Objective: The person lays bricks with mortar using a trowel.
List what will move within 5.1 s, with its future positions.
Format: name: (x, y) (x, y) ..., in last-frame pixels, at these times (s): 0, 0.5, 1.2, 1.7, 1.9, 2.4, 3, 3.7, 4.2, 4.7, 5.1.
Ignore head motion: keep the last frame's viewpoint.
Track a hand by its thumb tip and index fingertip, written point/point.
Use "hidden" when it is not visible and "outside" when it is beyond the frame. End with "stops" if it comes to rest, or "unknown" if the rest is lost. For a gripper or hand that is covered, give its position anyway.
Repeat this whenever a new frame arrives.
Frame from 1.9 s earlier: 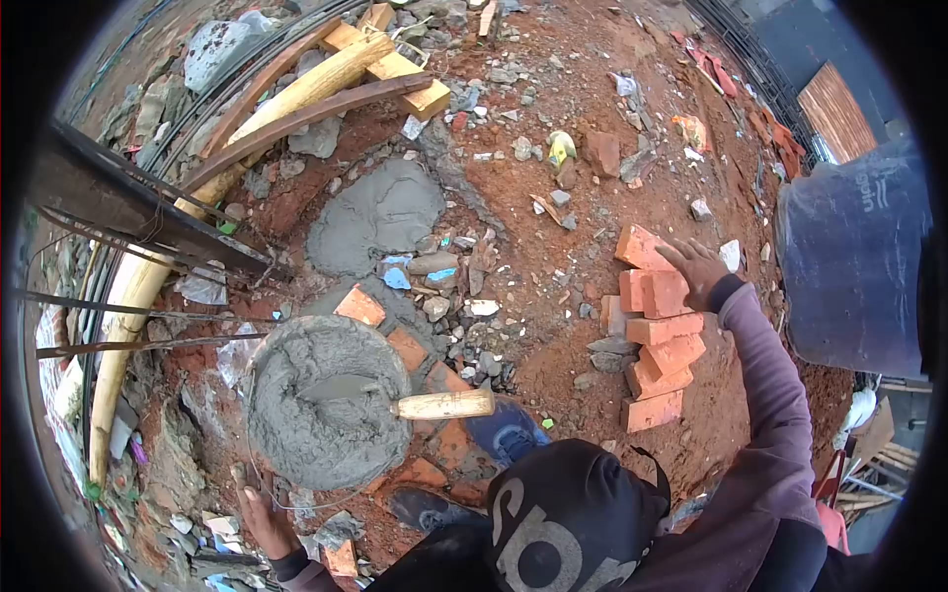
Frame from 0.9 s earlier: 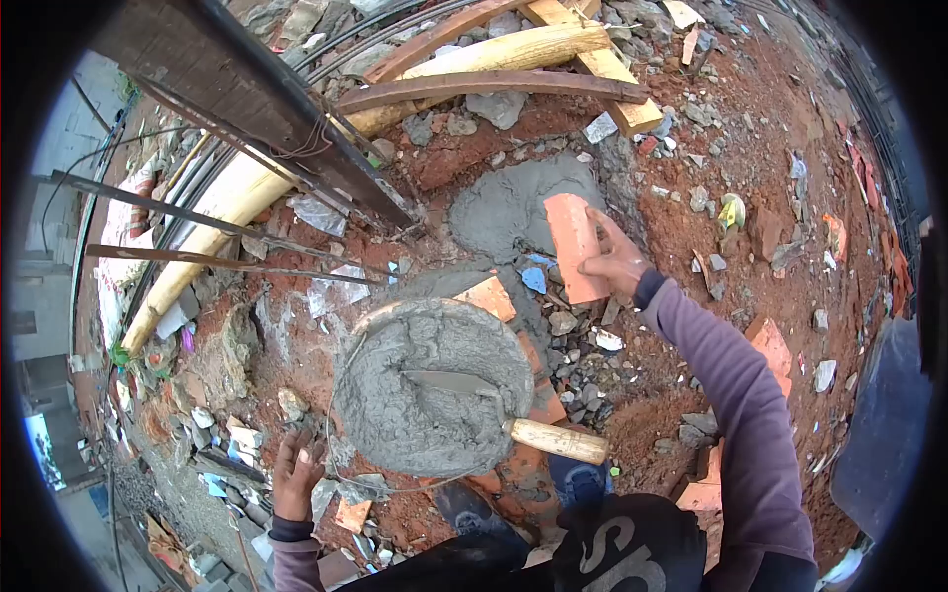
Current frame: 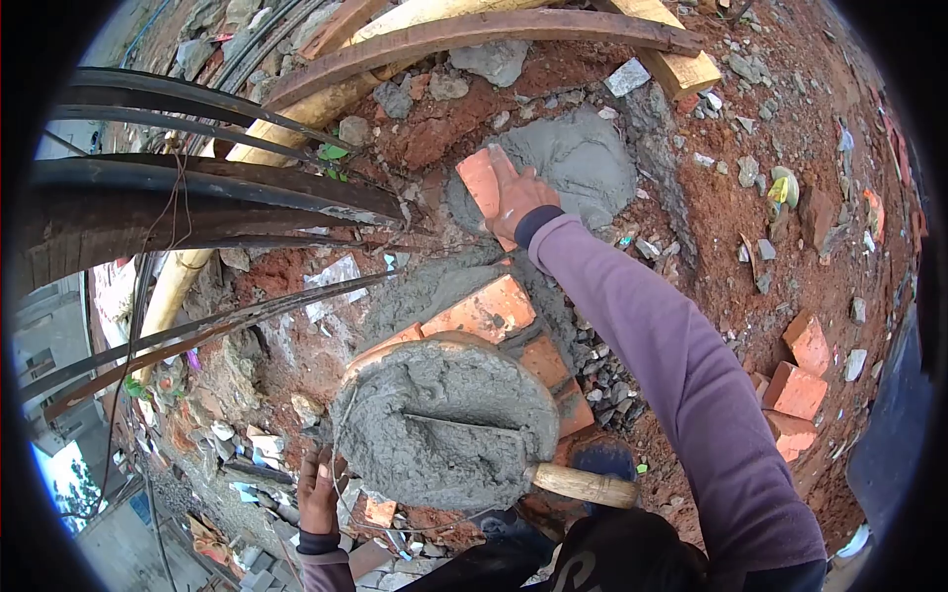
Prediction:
red clay brick: (791, 434) (791, 434) (791, 434) (791, 434) (791, 434) (791, 434) (791, 434) (791, 434) (775, 436) (794, 392) (578, 221)
left hand: (321, 468)/(319, 448) (323, 472)/(321, 447) (328, 522)/(320, 490) (332, 542)/(321, 511) (328, 522)/(318, 490) (330, 506)/(317, 474) (324, 512)/(313, 475) (323, 516)/(314, 477) (324, 522)/(306, 483) (329, 518)/(306, 481) (318, 524)/(300, 497)
right hand: (495, 223)/(502, 152) (489, 230)/(490, 163) (484, 226)/(495, 174) (479, 221)/(491, 164) (485, 222)/(491, 169) (476, 225)/(485, 168) (471, 221)/(478, 164) (796, 399)/(793, 357) (777, 472)/(787, 429) (831, 412)/(808, 326) (558, 210)/(577, 182)

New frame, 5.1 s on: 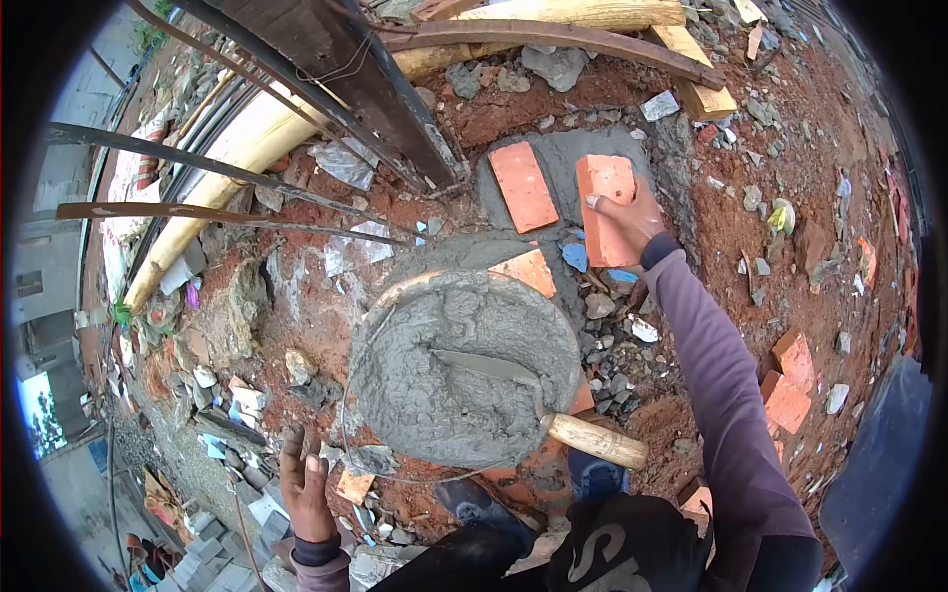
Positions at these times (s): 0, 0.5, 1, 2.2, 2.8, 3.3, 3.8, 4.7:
red clay brick: (607, 210) (570, 163) (566, 160) (565, 160) (565, 166) (564, 164) (639, 171) (459, 304)
left hand: (309, 459)/(292, 432) (310, 462)/(292, 439) (313, 486)/(291, 465) (325, 460)/(296, 434) (329, 459)/(302, 433) (320, 465)/(296, 436) (296, 461)/(256, 409) (367, 402)/(327, 317)
right hand: (596, 193)/(610, 178) (558, 185)/(574, 140) (564, 189)/(562, 149) (564, 188)/(564, 153) (564, 183)/(562, 144) (565, 186)/(569, 151) (669, 171)/(648, 157) (587, 206)/(583, 195)

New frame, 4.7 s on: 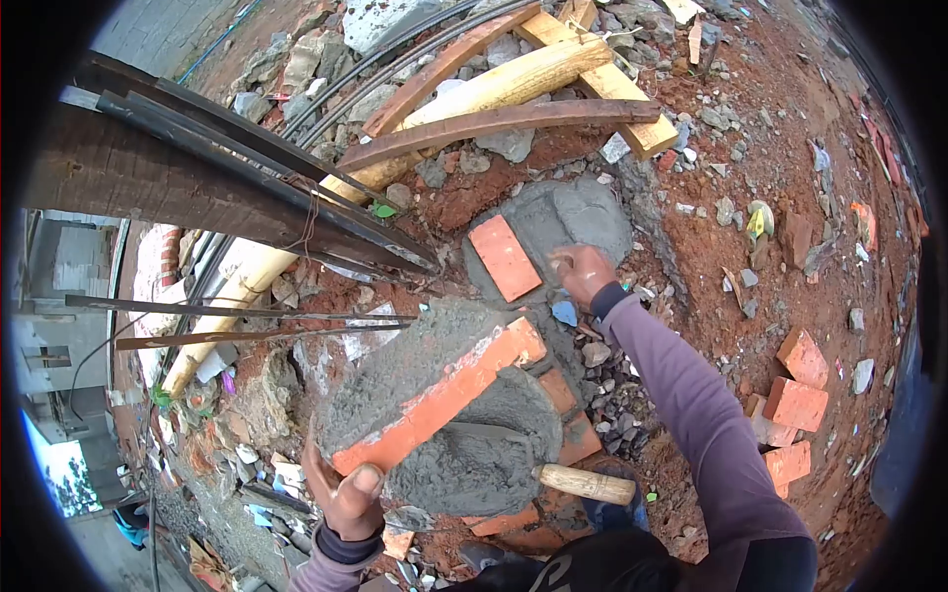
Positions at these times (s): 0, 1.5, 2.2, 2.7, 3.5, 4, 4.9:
red clay brick: (430, 391) (264, 549) (270, 544) (274, 547) (286, 544) (287, 537) (607, 254)
left hand: (360, 468)/(331, 411) outside/(250, 569) outside/(254, 562) outside/(255, 565) (272, 586)/(267, 565) outside/(258, 562) (467, 570)/(432, 481)
right hand: (558, 269)/(554, 258) (573, 270)/(572, 265) (571, 238)/(572, 238) (561, 232)/(561, 234) (579, 222)/(573, 218) (631, 316)/(630, 302) (616, 259)/(624, 242)

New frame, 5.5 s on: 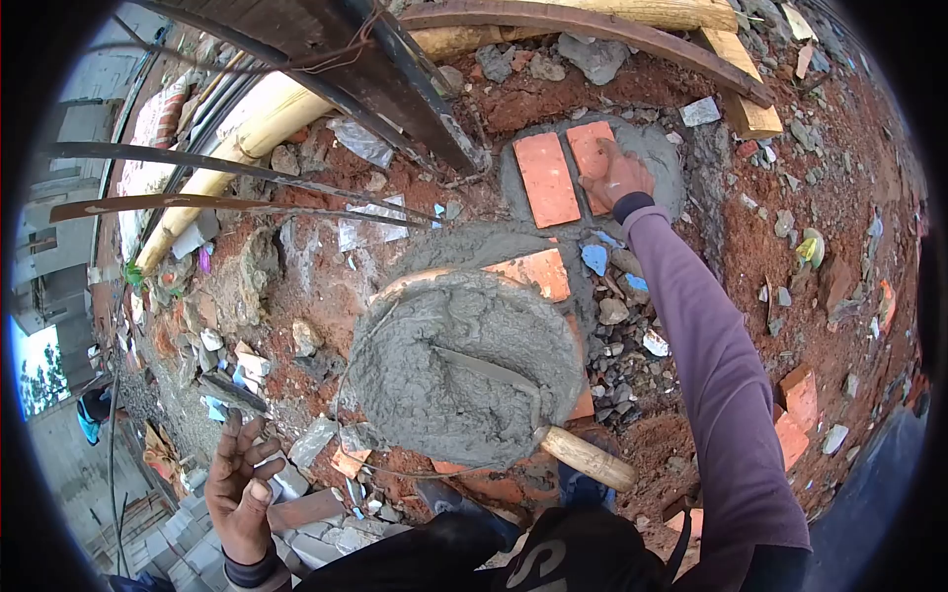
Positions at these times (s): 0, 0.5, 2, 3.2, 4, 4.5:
red clay brick: (791, 441) (791, 441) (791, 441) (654, 167) stops
left hand: (262, 484)/(233, 415) (251, 452)/(227, 391) (290, 562)/(264, 474) (222, 471)/(205, 415) (248, 440)/(230, 387) (246, 450)/(225, 389)
right hand: (588, 181)/(605, 143) (588, 184)/(600, 155) (803, 387)/(812, 334) (642, 173)/(659, 148) (643, 181)/(653, 152) (643, 180)/(653, 160)

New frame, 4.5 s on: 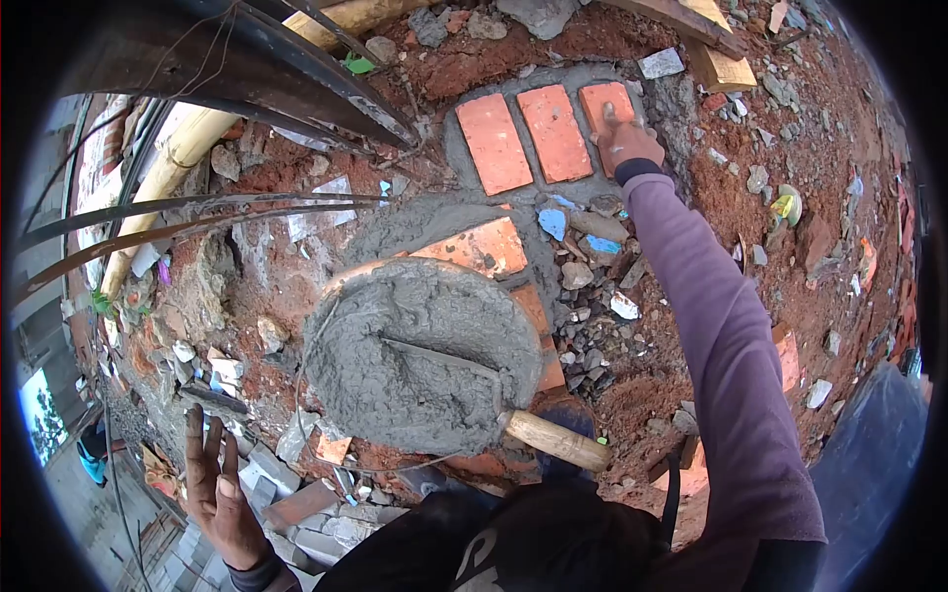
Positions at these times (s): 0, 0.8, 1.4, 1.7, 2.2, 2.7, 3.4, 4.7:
red clay brick: (610, 120) (610, 121) (613, 127) (609, 120) (609, 119) (611, 126) (611, 152) (611, 152)
wooden-handled steel trowel: (499, 403) (499, 403) (499, 403) (499, 403) (499, 403) (499, 403) (493, 394) (597, 402)
left hand: (215, 480)/(189, 417) (224, 504)/(191, 430) (228, 512)/(186, 439) (214, 473)/(186, 409) (228, 453)/(203, 392) (228, 493)/(198, 426) (295, 413)/(319, 391) (309, 430)/(307, 402)
right hand: (600, 137)/(610, 115) (600, 135)/(608, 108) (608, 124)/(608, 98) (604, 139)/(603, 106) (610, 145)/(603, 108) (626, 152)/(611, 113) (517, 469)/(539, 432) (629, 475)/(607, 445)

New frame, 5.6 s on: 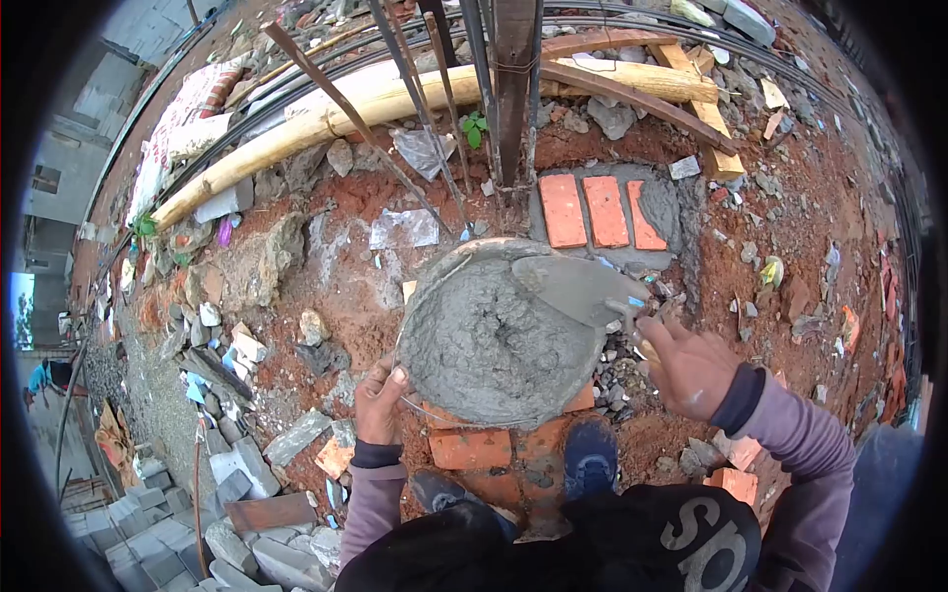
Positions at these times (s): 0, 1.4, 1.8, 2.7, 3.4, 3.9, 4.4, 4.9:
wooden-handled steel trowel: (622, 311) (650, 244) (656, 275) (555, 359) (636, 286) (661, 278) (663, 240) (657, 254)
right hand: (662, 367)/(654, 327) (654, 272)/(665, 252) (670, 283)/(657, 284) (575, 390)/(571, 367) (653, 306)/(631, 297) (663, 292)/(665, 287) (669, 268)/(670, 256) (658, 258)/(656, 268)

